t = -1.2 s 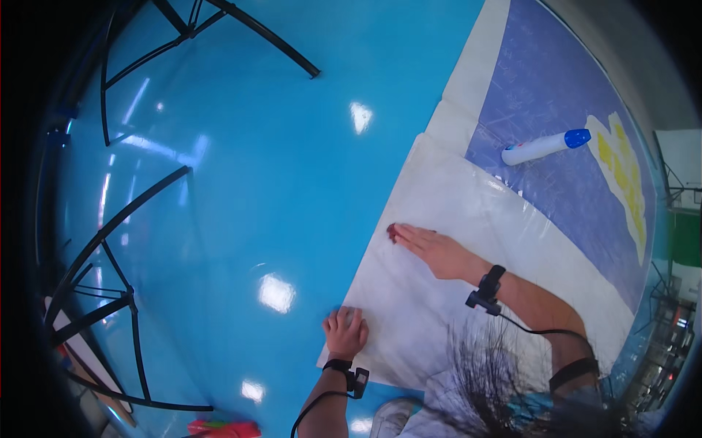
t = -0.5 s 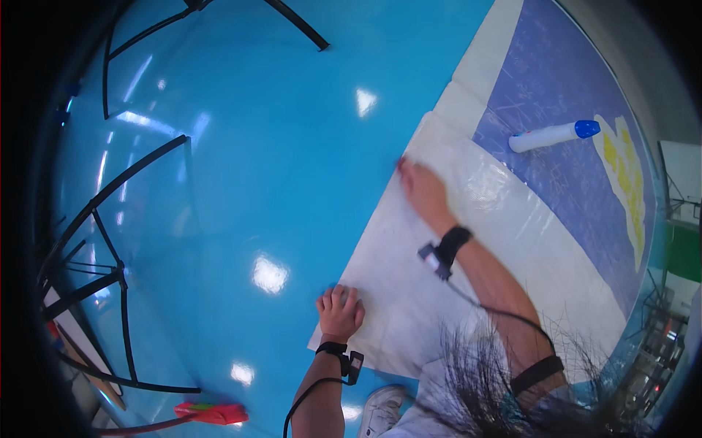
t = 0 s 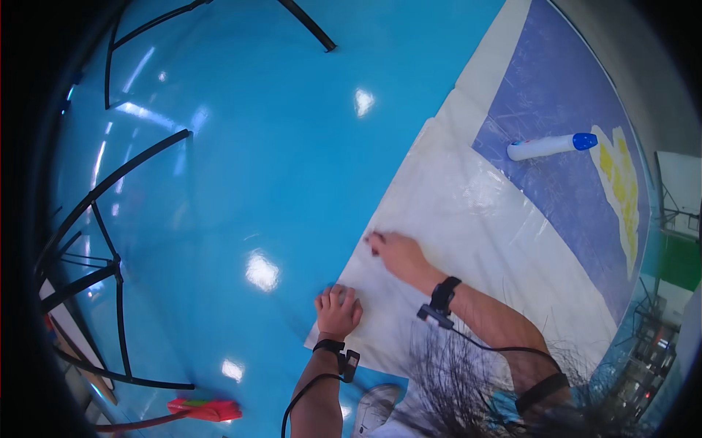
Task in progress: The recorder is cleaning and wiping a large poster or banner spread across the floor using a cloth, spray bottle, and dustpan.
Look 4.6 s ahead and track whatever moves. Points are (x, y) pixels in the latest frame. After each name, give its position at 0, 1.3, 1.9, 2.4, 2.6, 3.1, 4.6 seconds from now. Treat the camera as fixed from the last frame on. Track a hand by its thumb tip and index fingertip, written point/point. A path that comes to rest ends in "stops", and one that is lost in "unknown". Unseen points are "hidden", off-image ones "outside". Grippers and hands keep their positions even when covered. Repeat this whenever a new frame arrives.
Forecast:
small dark red cloth: (373, 240) (368, 244) (406, 229) (430, 191) (387, 231) (433, 130) (430, 276)
left hand: (357, 302)/(353, 289) (357, 300)/(353, 286) (356, 297)/(353, 285) (355, 298)/(352, 285) (350, 301)/(346, 289) (341, 301)/(340, 288) (323, 291)/(317, 277)
right hand: (384, 244)/(374, 240) (376, 251)/(372, 245) (410, 235)/(406, 229) (431, 194)/(430, 195) (395, 234)/(392, 230) (434, 135)/(435, 134) (429, 288)/(427, 279)

